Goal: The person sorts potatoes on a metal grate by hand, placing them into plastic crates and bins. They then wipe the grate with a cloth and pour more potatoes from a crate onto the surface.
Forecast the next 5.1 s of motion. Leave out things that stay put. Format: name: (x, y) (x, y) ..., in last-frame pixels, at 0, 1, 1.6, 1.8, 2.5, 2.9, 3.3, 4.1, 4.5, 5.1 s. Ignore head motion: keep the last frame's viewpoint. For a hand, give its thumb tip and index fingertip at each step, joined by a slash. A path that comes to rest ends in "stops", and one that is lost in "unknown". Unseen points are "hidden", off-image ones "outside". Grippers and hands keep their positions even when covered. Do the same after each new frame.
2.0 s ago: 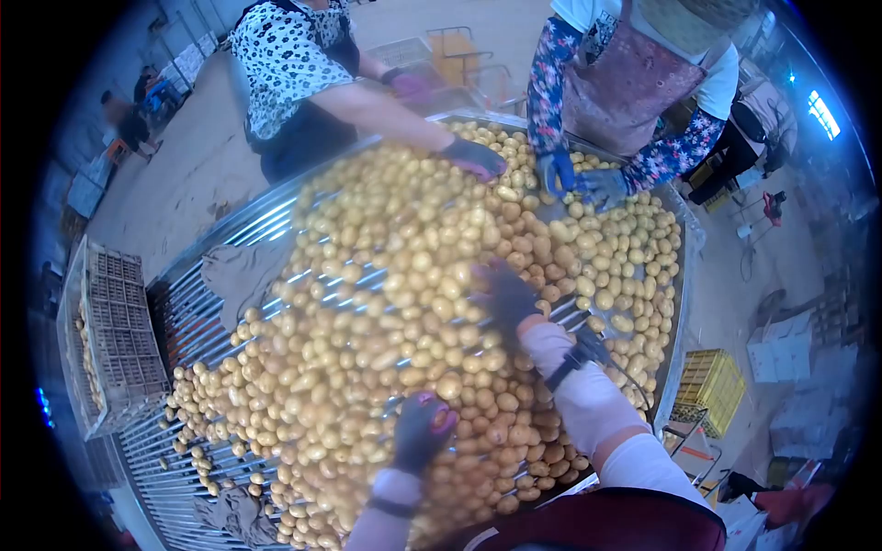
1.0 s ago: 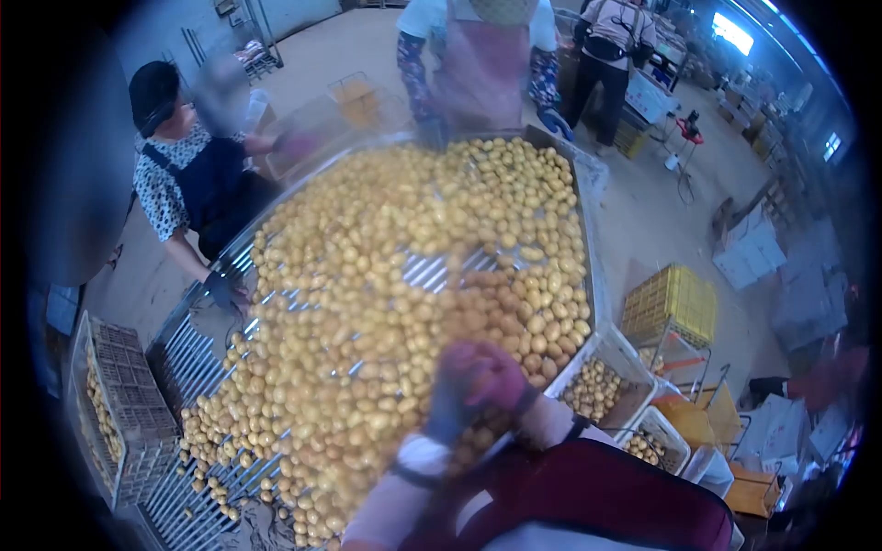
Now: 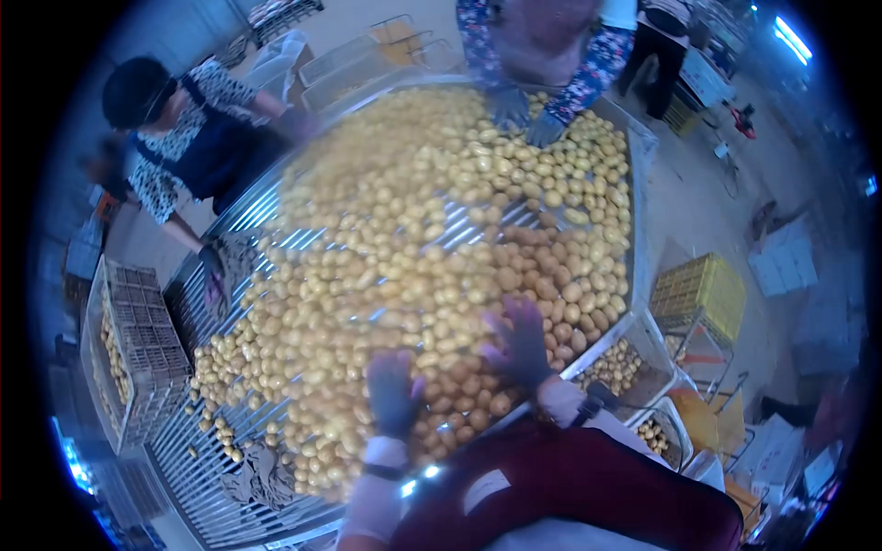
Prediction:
left hand: (422, 381)/(403, 355) (390, 304)/(378, 283) (393, 334)/(387, 317) (391, 351)/(385, 333) (353, 394)/(330, 378) (368, 408)/(352, 391) (365, 420)/(351, 404) (343, 431)/(332, 417) (383, 408)/(371, 389) (422, 403)/(411, 377)
right hand: (494, 342)/(501, 311) (463, 239)/(460, 226) (411, 299)/(413, 289) (411, 318)/(414, 308) (450, 395)/(446, 388) (468, 277)/(460, 264) (399, 360)/(389, 338) (417, 406)/(408, 396) (425, 385)/(426, 378) (462, 405)/(447, 379)

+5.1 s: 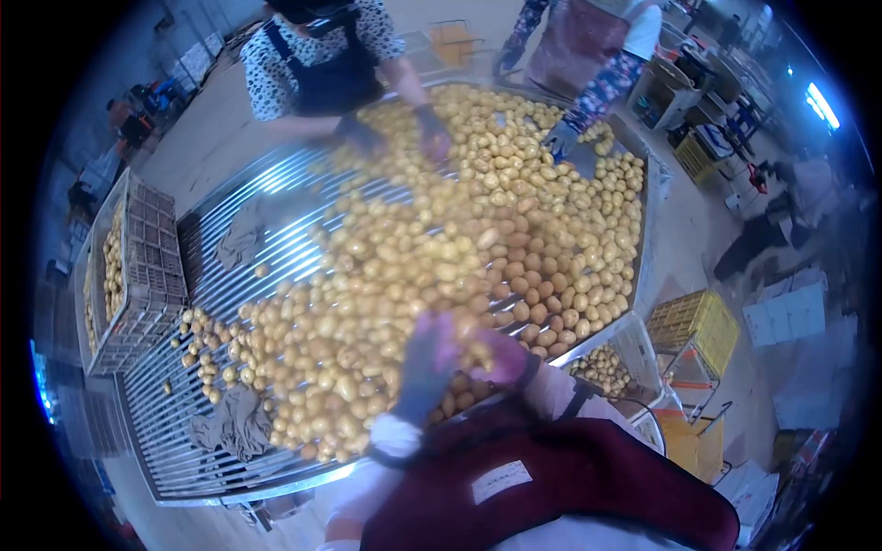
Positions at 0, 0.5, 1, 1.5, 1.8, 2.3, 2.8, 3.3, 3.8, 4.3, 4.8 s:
handful of potatoes: (477, 355) (659, 447) hidden hidden hidden hidden hidden hidden hidden hidden hidden
handful of potatoes: hidden hidden hidden hidden hidden hidden (554, 228) (644, 404) hidden hidden hidden
left hand: (445, 338)/(436, 315) (406, 287)/(400, 267) (483, 300)/(476, 269) (498, 282)/(495, 265) (480, 253)/(477, 233) (481, 288)/(480, 267) (456, 305)/(444, 279) (412, 288)/(403, 265) (466, 335)/(458, 299) (507, 324)/(512, 303) (448, 284)/(436, 258)
right hand: (474, 360)/(461, 335) (669, 435)/(662, 433) (525, 286)/(545, 257) (542, 186)/(548, 179) (493, 224)/(501, 212) (531, 203)/(538, 194) (554, 231)/(549, 222) (651, 393)/(647, 386) (509, 326)/(527, 292) (535, 204)/(544, 184) (484, 265)/(488, 257)

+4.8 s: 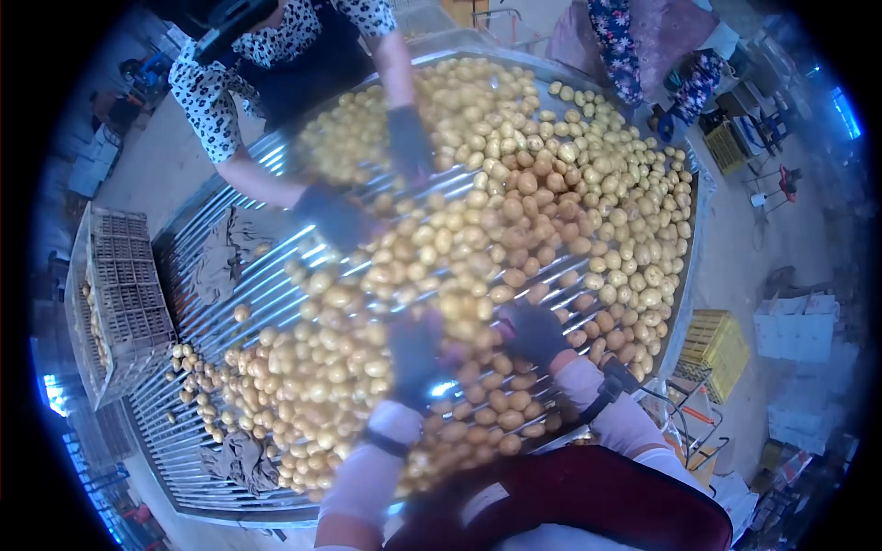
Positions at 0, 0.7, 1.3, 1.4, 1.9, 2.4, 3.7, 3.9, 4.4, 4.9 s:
yellow potato: hidden hidden (410, 381) (401, 393) (438, 434) hidden hidden hidden hidden hidden
left hand: (454, 351)/(440, 319) (406, 297)/(395, 271) (428, 382)/(411, 354) (420, 396)/(403, 368) (404, 425)/(447, 404) (529, 508)/(548, 481) (499, 347)/(485, 309) (346, 317)/(328, 298) (375, 361)/(361, 340) (367, 319)/(354, 297)
right hand: (499, 329)/(504, 314) (489, 267)/(484, 259) (425, 296)/(427, 275) (429, 302)/(433, 284) (619, 428)/(619, 424) (613, 466)/(600, 468) (555, 240)/(570, 207) (428, 284)/(422, 264) (404, 341)/(399, 330) (385, 335)/(377, 315)

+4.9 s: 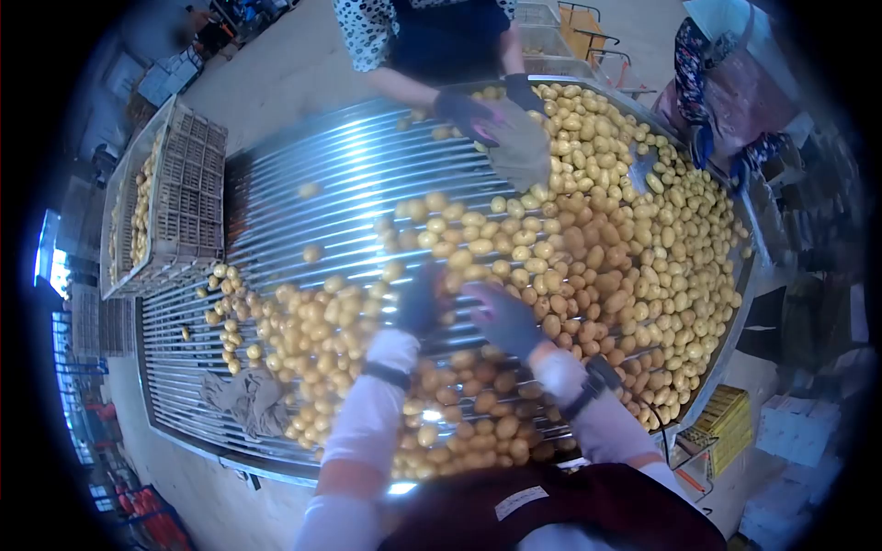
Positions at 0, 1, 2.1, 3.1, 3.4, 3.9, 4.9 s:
handful of potatoes: hidden hidden hidden hidden hidden (484, 467) outside
left hand: (446, 297)/(441, 272) (515, 466)/(528, 434) (357, 416)/(339, 390) (370, 356)/(375, 340) (389, 342)/(387, 323) (437, 368)/(429, 337) (370, 437)/(352, 410)
right hand: (473, 314)/(470, 294) (611, 500)/(596, 494) (449, 450)/(452, 424) (394, 371)/(392, 354) (427, 429)/(426, 408) (474, 471)/(475, 449) outside

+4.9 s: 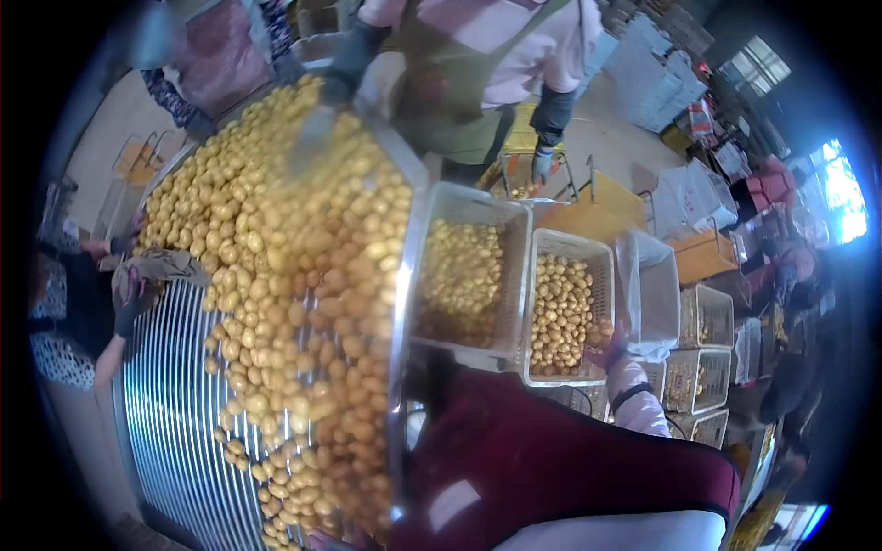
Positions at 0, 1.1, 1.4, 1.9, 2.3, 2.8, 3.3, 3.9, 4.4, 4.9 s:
left hand: (334, 502)/(298, 506) (286, 340)/(252, 333) (311, 523)/(293, 537) (317, 470)/(293, 473) outside (259, 491)/(244, 500) (343, 490)/(309, 496) (325, 448)/(308, 448) (326, 442)/(330, 435) (317, 453)/(301, 439)
right hand: (616, 319)/(598, 319) (249, 280)/(233, 263) (242, 349)/(219, 329) (245, 395)/(234, 394) (230, 399)/(217, 397) (235, 395)/(217, 394) (271, 336)/(257, 325) (294, 322)/(291, 315) (340, 421)/(327, 429) (337, 414)/(313, 397)

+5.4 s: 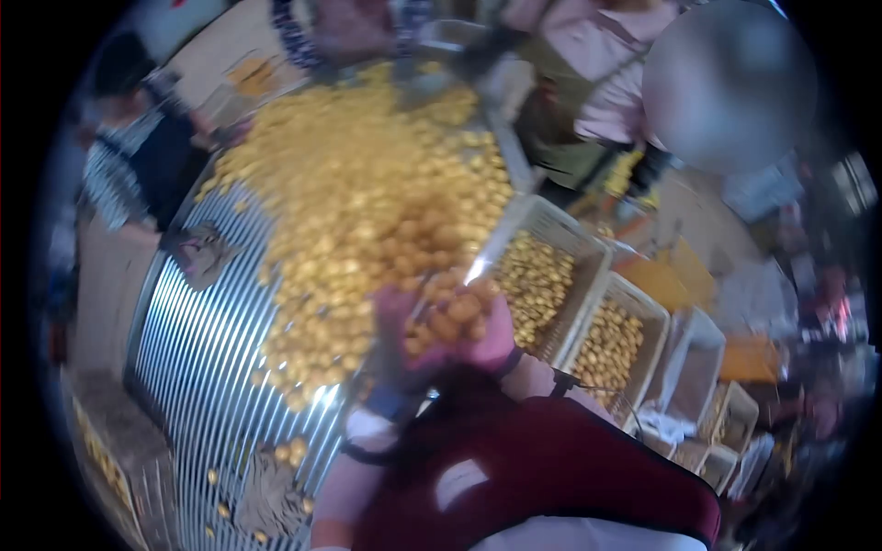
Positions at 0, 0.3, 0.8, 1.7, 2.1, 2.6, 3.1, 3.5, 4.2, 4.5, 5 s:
handful of potatoes: (455, 313) (626, 332) hidden hidden hidden hidden hidden hidden hidden hidden hidden
handful of potatoes: hidden hidden hidden hidden hidden hidden (382, 354) (578, 305) hidden hidden hidden
yellow potato: hidden hidden hidden hidden hidden hidden hidden hidden (387, 316) (435, 279) hidden
left hand: (449, 335)/(410, 292) (353, 376)/(324, 349) (361, 440)/(341, 425) (297, 354)/(289, 337) (301, 378)/(292, 364) (316, 358)/(306, 347) (363, 346)/(362, 323) (394, 354)/(385, 331) (308, 370)/(301, 358) (286, 408)/(269, 407) (404, 319)/(380, 298)
right hand: (500, 287)/(467, 289) (638, 332)/(621, 323) (368, 405)/(350, 400) (330, 315)/(325, 309) (340, 343)/(326, 336) (337, 342)/(327, 334) (368, 345)/(348, 325) (595, 284)/(573, 280) (391, 332)/(378, 304) (442, 295)/(437, 271) (660, 269)/(658, 265)

